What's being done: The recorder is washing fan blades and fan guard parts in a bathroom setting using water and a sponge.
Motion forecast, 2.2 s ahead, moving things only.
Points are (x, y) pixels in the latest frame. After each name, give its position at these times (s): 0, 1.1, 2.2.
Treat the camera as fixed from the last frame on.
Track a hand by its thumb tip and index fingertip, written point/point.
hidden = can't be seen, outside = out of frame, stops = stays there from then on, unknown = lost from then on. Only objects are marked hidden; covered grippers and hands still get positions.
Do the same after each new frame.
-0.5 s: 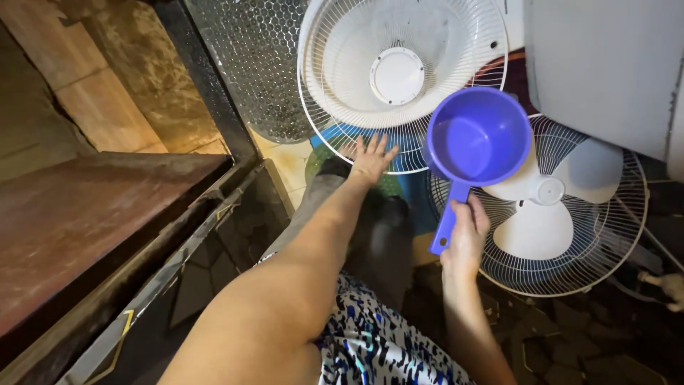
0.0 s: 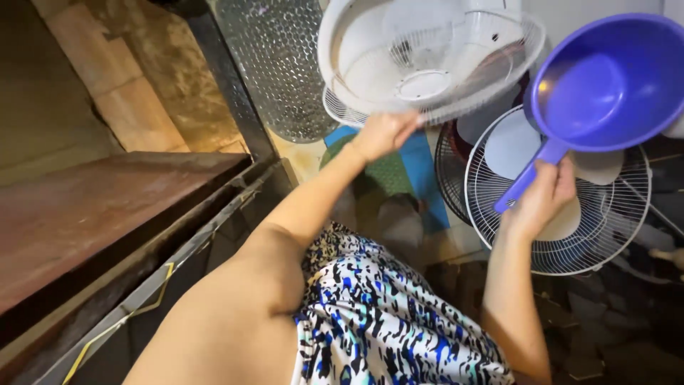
white wire fan guard: (430, 70) (406, 81) (378, 73)
purple plastic water dipper: (604, 91) (493, 106) (466, 90)
left hand: (416, 130)/(412, 126) (325, 117)/(330, 122) (323, 116)/(306, 121)
right hand: (541, 161)/(543, 148) (478, 161)/(489, 145) (455, 155)/(466, 136)

